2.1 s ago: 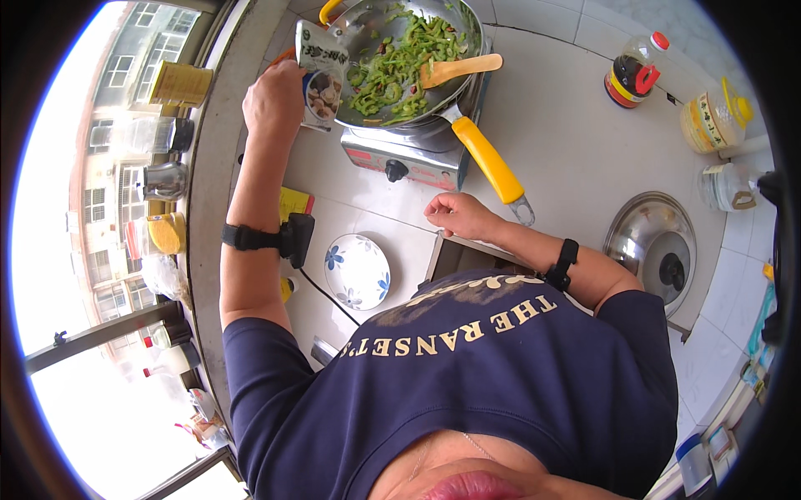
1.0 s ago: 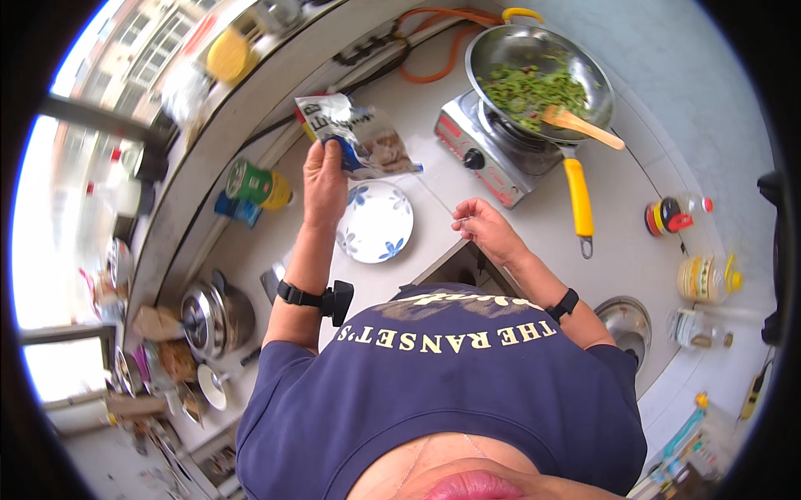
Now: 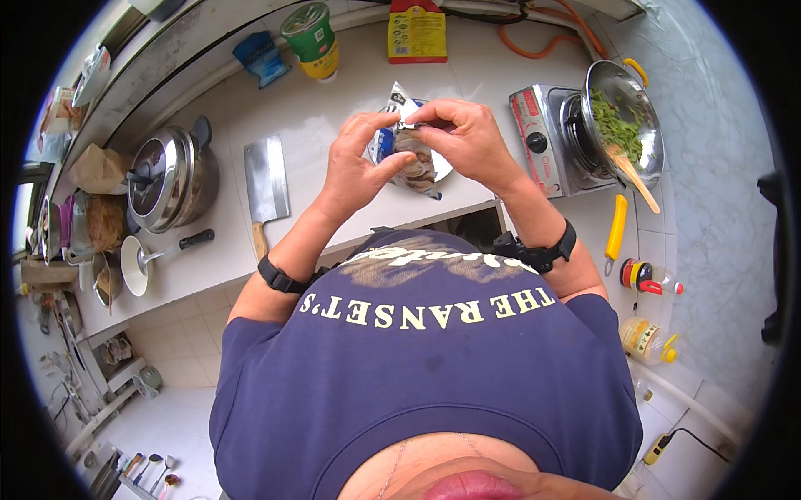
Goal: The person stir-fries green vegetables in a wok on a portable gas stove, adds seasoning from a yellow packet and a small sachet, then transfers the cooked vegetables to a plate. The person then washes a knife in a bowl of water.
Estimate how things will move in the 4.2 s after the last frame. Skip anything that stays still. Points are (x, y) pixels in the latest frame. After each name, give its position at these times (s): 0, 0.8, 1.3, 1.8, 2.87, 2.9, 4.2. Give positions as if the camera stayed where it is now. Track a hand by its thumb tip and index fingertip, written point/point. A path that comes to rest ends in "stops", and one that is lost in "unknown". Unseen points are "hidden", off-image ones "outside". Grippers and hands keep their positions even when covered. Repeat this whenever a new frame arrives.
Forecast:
silver and blue seasoning pouch: (407, 147) (372, 120) (374, 124) (365, 139) (370, 187) (370, 188) (367, 197)
left hand: (404, 151)/(392, 119) (350, 109)/(348, 111) (347, 109)/(345, 112) (351, 120)/(352, 115) (362, 168)/(368, 162) (362, 169)/(369, 164) (366, 182)/(361, 178)
right hand: (423, 129)/(414, 121) (387, 152)/(385, 133) (379, 165)/(381, 152) (402, 164)/(403, 143) (412, 147)/(402, 143) (408, 150)/(401, 146) (392, 164)/(386, 146)

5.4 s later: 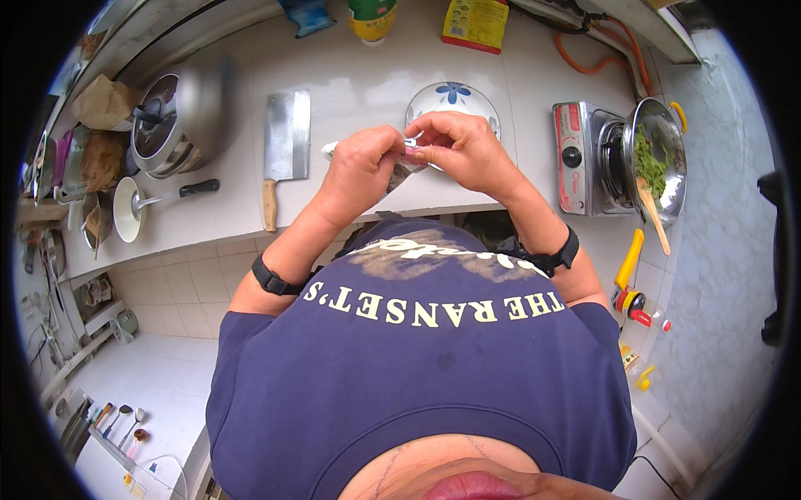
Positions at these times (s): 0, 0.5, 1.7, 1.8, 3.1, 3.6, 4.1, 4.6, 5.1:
silver and blue seasoning pouch: (396, 169) (339, 117) hidden hidden hidden hidden hidden hidden hidden
small pink clip: (412, 151) (348, 80) hidden hidden hidden hidden hidden hidden hidden
wooden spatula: (653, 215) (653, 215) (653, 215) (653, 215) (653, 215) (653, 215) (653, 215) (655, 211) (671, 205)
left hand: (395, 152)/(394, 151) (324, 90)/(321, 85) unknown
right hand: (416, 153)/(414, 137) (429, 119)/(436, 81) (444, 182)/(445, 170) (442, 184)/(446, 171) (453, 196)/(455, 181) (444, 194)/(447, 178) (439, 196)/(442, 180) (655, 220)/(661, 207) (669, 223)/(667, 213)

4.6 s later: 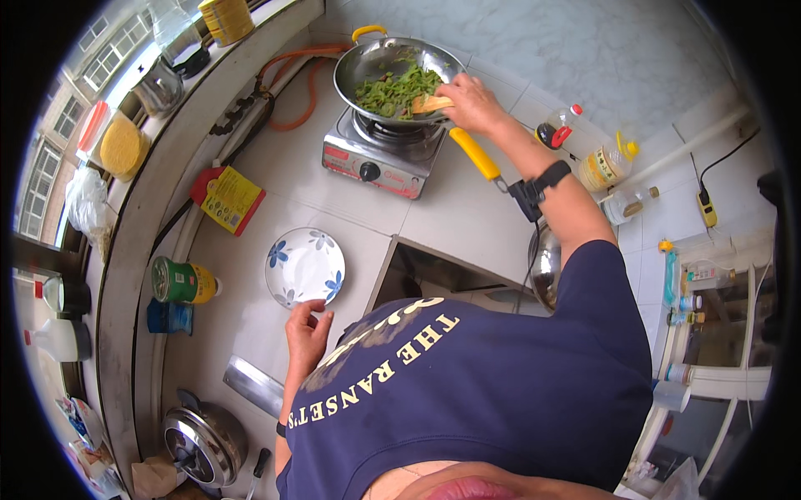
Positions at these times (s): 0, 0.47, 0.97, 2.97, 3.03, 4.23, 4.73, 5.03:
wooden spatula: (441, 102) (453, 70) (438, 109) (438, 73) (437, 77) (430, 55) (398, 98) (417, 104)
left hand: (328, 315)/(322, 305) (353, 310)/(346, 303) (362, 314)/(355, 308) (361, 330)/(353, 324) (361, 330)/(354, 323) (365, 334)/(357, 327) (359, 328)/(353, 322) (373, 283)/(367, 275)
right hand: (446, 108)/(436, 97) (467, 80)/(458, 79) (457, 101)/(456, 103) (449, 81)/(447, 83) (448, 86)/(447, 89) (441, 66)/(446, 69) (419, 93)/(413, 95) (438, 96)/(432, 100)

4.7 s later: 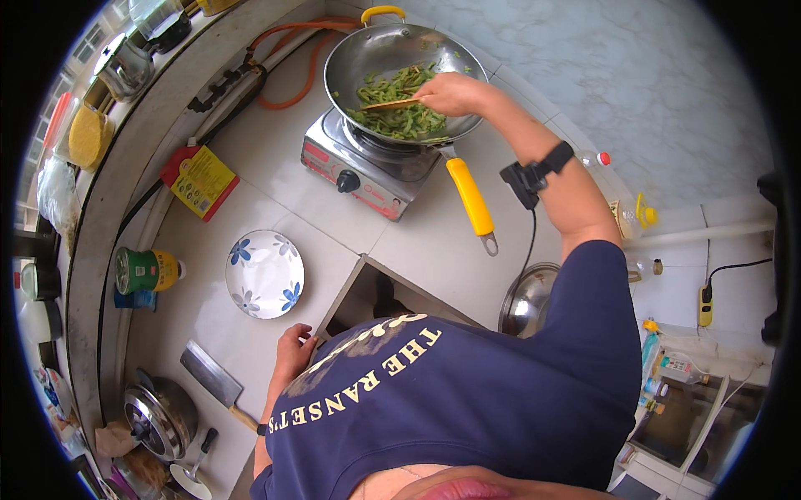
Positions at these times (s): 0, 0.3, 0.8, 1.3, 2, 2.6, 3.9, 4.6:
steel wok with yellow handles: (405, 84) (405, 84) (405, 84) (405, 86) (407, 87) (382, 91) (199, 302) (198, 308)
wooden spatula: (398, 102) (419, 113) (443, 98) (413, 73) (419, 99) (424, 52) (168, 279) (204, 256)
sliced green vegetables: (400, 106) (402, 102) (399, 105) (388, 97) (401, 92) (379, 91) (205, 310) (220, 304)
left hand: (313, 339)/(308, 330) (329, 307)/(325, 295) (454, 202)/(450, 208) (464, 194)/(462, 202) (450, 179)/(450, 188) (407, 214)/(398, 215) (280, 415)/(276, 410) (291, 412)/(286, 403)
right hand: (424, 101)/(418, 101) (447, 109)/(440, 110) (467, 102)/(463, 104) (433, 78)/(426, 72) (440, 101)/(432, 101) (444, 60)/(436, 56) (200, 278)/(188, 267) (223, 255)/(217, 248)

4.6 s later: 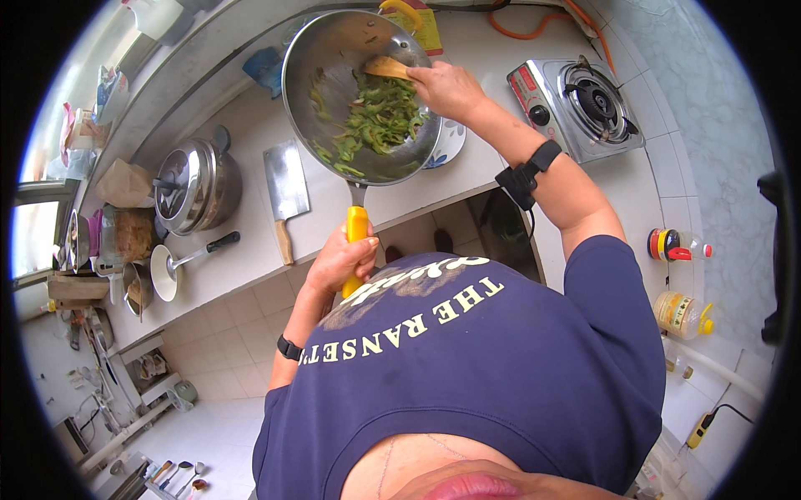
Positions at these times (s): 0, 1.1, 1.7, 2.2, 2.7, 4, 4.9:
steel wok with yellow handles: (362, 97) (367, 92) (373, 89) (371, 83) (365, 86) (362, 77) (356, 89)
wooden spatula: (398, 70) (439, 110) (435, 112) (397, 45) (413, 98) (389, 55) (346, 88)
sliced green vegetables: (376, 115) (388, 126) (391, 126) (403, 125) (398, 125) (422, 128) (413, 130)
left hand: (376, 242)/(371, 233) (381, 224)/(374, 219) (382, 221)/(375, 214) (381, 221)/(374, 216) (377, 218)/(370, 213) (371, 219)/(366, 214) (370, 228)/(365, 222)
right hand: (418, 80)/(413, 74) (458, 121)/(451, 118) (456, 122)/(446, 120) (428, 75)/(416, 58) (438, 107)/(428, 99) (412, 76)/(406, 60) (400, 102)/(385, 95)

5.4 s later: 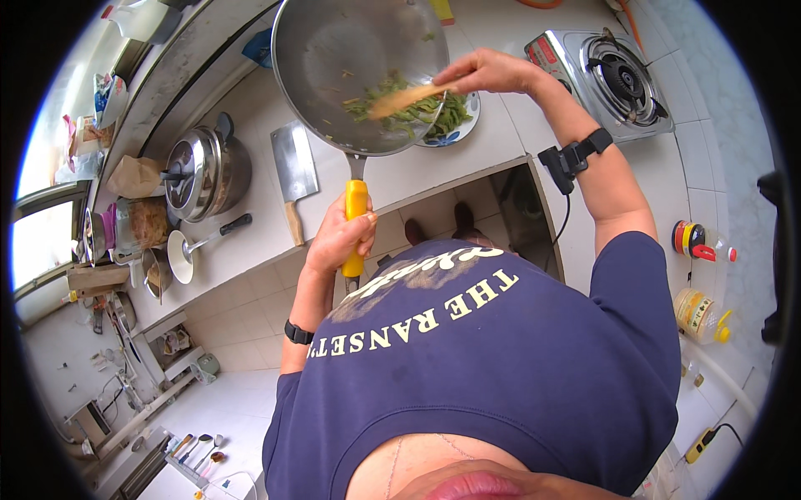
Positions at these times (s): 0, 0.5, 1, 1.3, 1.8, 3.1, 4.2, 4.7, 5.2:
steel wok with yellow handles: (360, 71) (365, 70) (366, 68) (361, 65) (359, 64) (356, 63) (350, 65) (342, 65) (335, 79)
wooden spatula: (413, 95) (434, 98) (430, 89) (450, 88) (416, 104) (426, 88) (450, 87) (457, 88) (460, 84)
sliced green vegetables: (416, 109) (430, 111) stops
left hand: (373, 217)/(370, 208) (375, 216)/(372, 207) (377, 212)/(372, 206) (374, 203)/(366, 199) (373, 206)/(366, 200) (372, 203)/(365, 197) (370, 202)/(363, 198) (366, 201)/(359, 196) (358, 219)/(353, 214)
right hand: (444, 89)/(429, 80) (468, 93)/(454, 83) (457, 89)/(448, 79) (473, 89)/(465, 79) (451, 95)/(439, 90) (457, 89)/(445, 79) (479, 93)/(466, 81) (488, 92)/(470, 79) (488, 102)/(475, 88)

